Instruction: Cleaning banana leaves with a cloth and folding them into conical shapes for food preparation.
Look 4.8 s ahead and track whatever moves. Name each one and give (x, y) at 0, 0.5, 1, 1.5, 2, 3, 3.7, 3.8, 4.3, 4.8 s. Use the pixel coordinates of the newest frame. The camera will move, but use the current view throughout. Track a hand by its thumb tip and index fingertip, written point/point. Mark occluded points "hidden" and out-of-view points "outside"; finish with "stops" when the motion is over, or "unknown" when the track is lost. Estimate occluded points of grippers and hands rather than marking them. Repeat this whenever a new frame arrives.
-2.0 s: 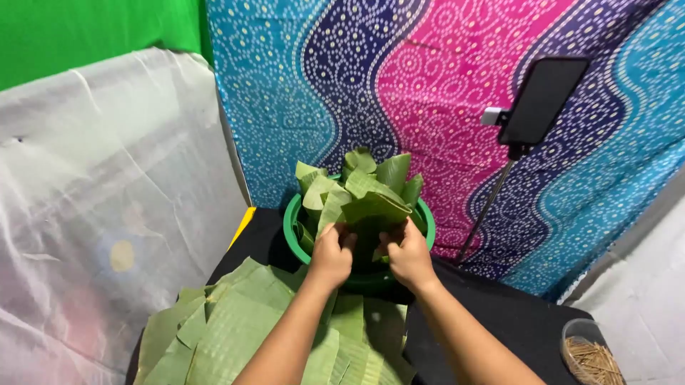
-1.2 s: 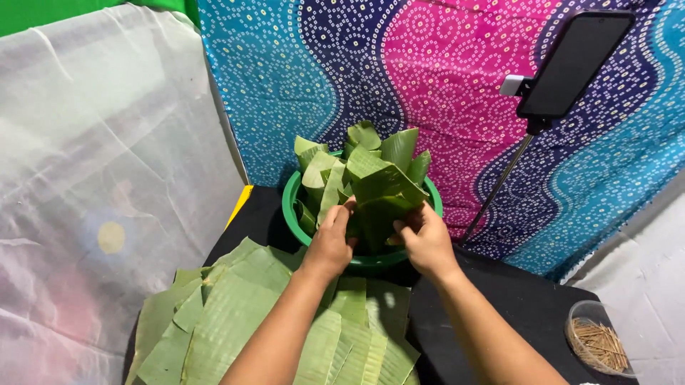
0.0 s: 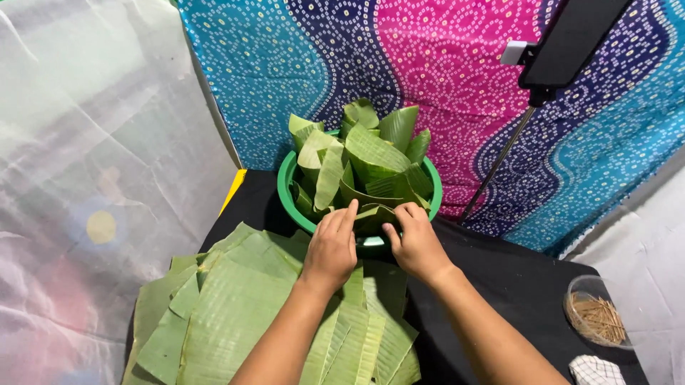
folded banana leaf cone: (372, 219) (375, 238) stops
banana leaf piece: (241, 310) (241, 310) (241, 310) (271, 315) (274, 328) outside outside outside (510, 375) (489, 381)
white checkered cloth: (596, 371) (596, 371) (596, 371) (596, 371) (596, 371) (596, 371) outside outside (465, 358) (553, 365)
left hand: (350, 231)/(357, 199) (318, 266)/(319, 236) (218, 355)/(190, 337) (207, 355)/(198, 349) (205, 378)/(204, 369) outside (438, 381)/(435, 377) (437, 380)/(435, 378) outside/(433, 380) outside
right hand: (386, 225)/(390, 220) (403, 260)/(408, 243) (329, 362)/(337, 335) (325, 366)/(335, 332) (325, 368)/(336, 332) outside outside outside outside/(443, 353) outside/(538, 363)

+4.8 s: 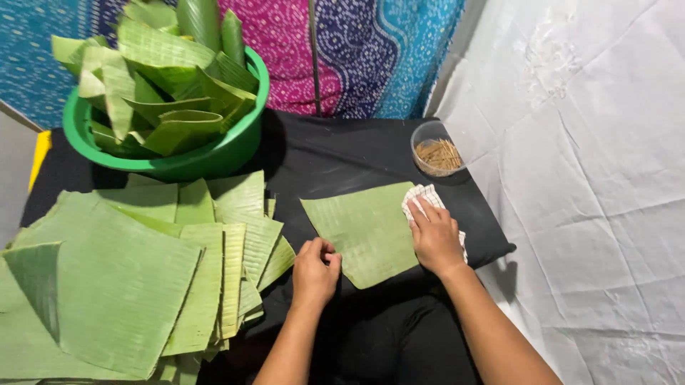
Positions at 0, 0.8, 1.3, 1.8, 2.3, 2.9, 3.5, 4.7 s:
banana leaf piece: (367, 231) (381, 222) (365, 233) (388, 225) (366, 231) (372, 228) (376, 229) (381, 237)
white checkered cloth: (424, 203) (366, 210) (412, 202) (326, 199) (412, 185) (410, 216) (446, 208) (458, 208)
left hand: (337, 258)/(331, 255) (336, 259)/(329, 256) (337, 261)/(331, 250) (335, 260)/(329, 251) (340, 260)/(333, 249) (341, 260)/(334, 248) (330, 257)/(338, 246) (326, 241)/(322, 234)
right hand: (411, 224)/(409, 204) (358, 229)/(347, 216) (410, 209)/(405, 197) (319, 218)/(310, 206) (408, 191)/(395, 186) (405, 229)/(391, 214) (436, 219)/(427, 206) (455, 212)/(448, 204)

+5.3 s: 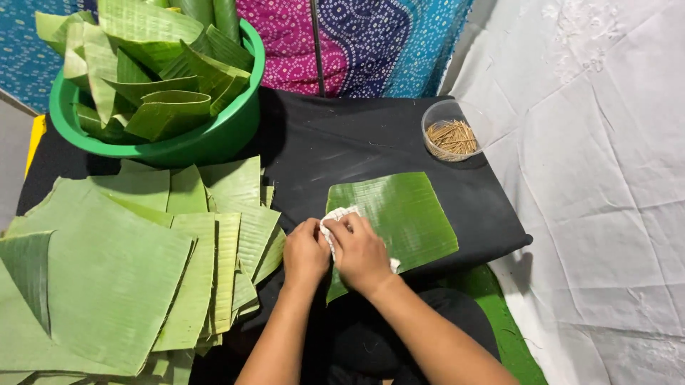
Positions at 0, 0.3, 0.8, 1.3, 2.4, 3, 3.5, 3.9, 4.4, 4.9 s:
banana leaf piece: (394, 222) (374, 234) (375, 233) (381, 239) (382, 229) (393, 224) (381, 234) (398, 224) (381, 231) (400, 228)
white checkered cloth: (338, 224) (409, 208) (422, 195) (375, 182) (441, 203) (340, 257) (439, 219) (334, 220) (434, 185) (361, 185)
right hand: (331, 235)/(323, 225) (404, 214)/(400, 203) (416, 192)/(418, 182) (367, 194)/(360, 184) (434, 201)/(432, 194) (337, 276)/(328, 259) (438, 210)/(432, 200) (333, 223)/(327, 212) (442, 182)/(431, 176) (344, 205)/(345, 187)

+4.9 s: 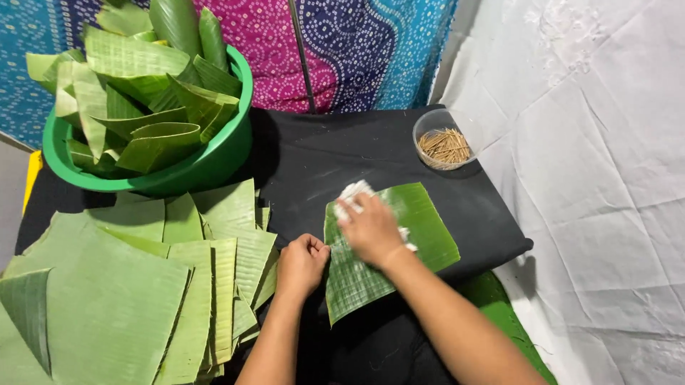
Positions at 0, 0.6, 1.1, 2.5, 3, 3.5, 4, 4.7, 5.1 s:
banana leaf piece: (396, 241) (392, 234) (383, 243) (394, 224) (376, 238) (390, 230) (369, 241) (377, 238) (384, 236)
white checkered cloth: (354, 200) (350, 242) (463, 222) (360, 242) (430, 211) (340, 222) (402, 199) (427, 194) (509, 220)
left hand: (325, 254)/(323, 257) (324, 253)/(321, 255) (325, 248)/(321, 254) (345, 285)/(344, 272) stops
right hand: (339, 221)/(339, 203) (343, 258)/(337, 254) (450, 222)/(446, 209) (358, 256)/(349, 245) (443, 206)/(438, 196) (352, 234)/(344, 221) (416, 192)/(411, 184) (429, 191)/(420, 185) (453, 190)/(445, 180)

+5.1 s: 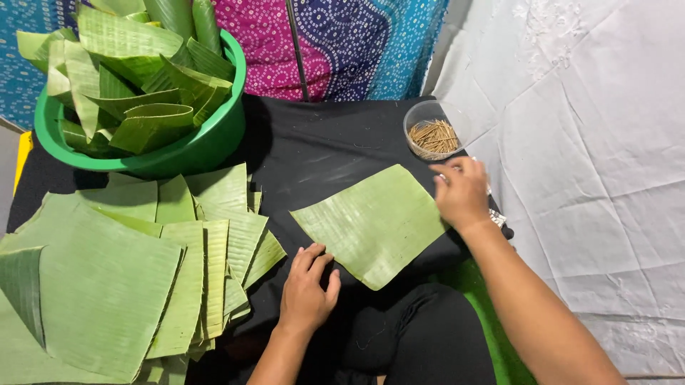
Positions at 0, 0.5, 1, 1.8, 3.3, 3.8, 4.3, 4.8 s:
banana leaf piece: (372, 224) (367, 224) (389, 245) (410, 298) (425, 347) (412, 308) (364, 245) (361, 250)
white checkered cloth: (488, 203) (464, 214) stops
left hand: (334, 272)/(331, 257) (361, 283)/(364, 275) (340, 244)/(354, 245) (403, 254)/(397, 270) outside/(364, 377) (371, 363)/(375, 340) (374, 320)/(371, 320) (329, 294)/(379, 313)
right hand: (440, 180)/(432, 171) (398, 191)/(402, 162) (414, 209)/(395, 218) (428, 252)/(421, 268) (416, 316)/(379, 323) (397, 277)/(383, 274) (355, 288)/(348, 247) (351, 271)/(342, 248)

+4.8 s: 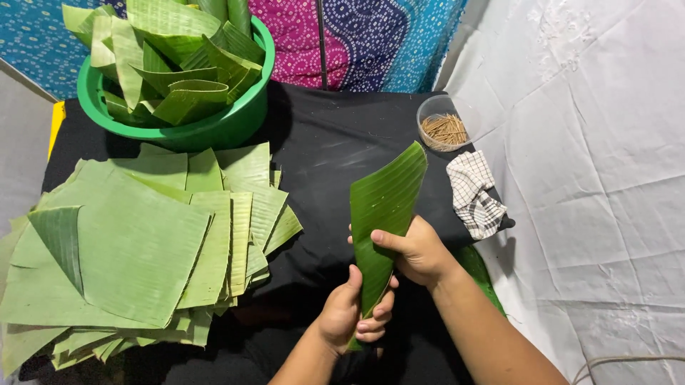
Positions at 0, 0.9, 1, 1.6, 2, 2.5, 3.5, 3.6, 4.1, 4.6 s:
banana leaf piece: (382, 222) (384, 218) (386, 220) (400, 216) (405, 212) (406, 218) (411, 211) (414, 212) (412, 227) (408, 229)
left hand: (349, 262)/(395, 282) (349, 257)/(390, 285) (350, 257)/(391, 286) (399, 319)/(395, 277) (376, 301)/(376, 275) (391, 308)/(390, 302) (376, 304)/(370, 306) (375, 305)/(369, 306) (367, 303)/(362, 300) (351, 295)/(394, 305)
right hand: (374, 239)/(364, 220) (377, 262)/(379, 249) (377, 261)/(376, 254) (387, 260)/(376, 238) (389, 256)/(375, 239) (383, 262)/(375, 225) (384, 254)/(381, 218) (400, 237)/(408, 182) (411, 251)/(395, 215) (435, 233)/(411, 193)

